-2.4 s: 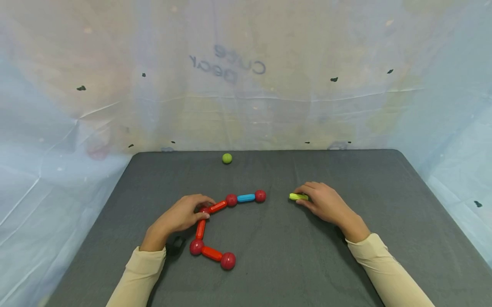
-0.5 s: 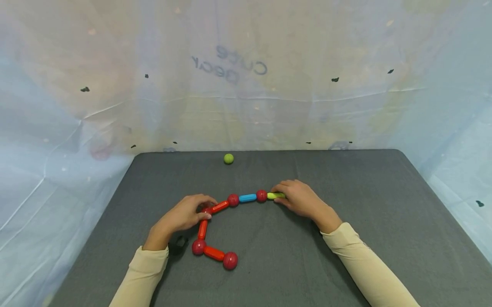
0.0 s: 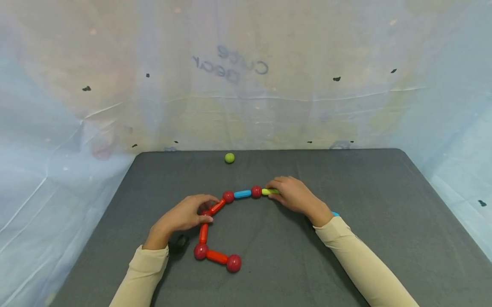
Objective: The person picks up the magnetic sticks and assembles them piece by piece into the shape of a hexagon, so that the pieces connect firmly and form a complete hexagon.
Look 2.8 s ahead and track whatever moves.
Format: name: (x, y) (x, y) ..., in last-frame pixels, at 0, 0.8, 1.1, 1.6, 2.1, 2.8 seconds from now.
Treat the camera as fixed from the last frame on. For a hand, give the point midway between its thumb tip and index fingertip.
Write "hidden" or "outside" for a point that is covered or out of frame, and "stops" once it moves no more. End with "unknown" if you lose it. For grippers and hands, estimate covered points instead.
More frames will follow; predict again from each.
red magnetic stick: (218, 206) (212, 203) (210, 204) (207, 208) stops
red magnetic ball: (228, 197) (220, 193) (218, 194) (214, 197) stops
blue magnetic stick: (242, 194) (234, 190) (232, 191) (227, 193) stops
red magnetic ball: (256, 192) (247, 186) (245, 187) (241, 190) stops
yellow-green magnetic stick: (271, 191) (261, 186) (258, 186) (255, 188) stops
left hand: (212, 213) (211, 204) stops
right hand: (265, 195) (255, 189) (252, 189) (249, 190) (248, 189) (236, 168)

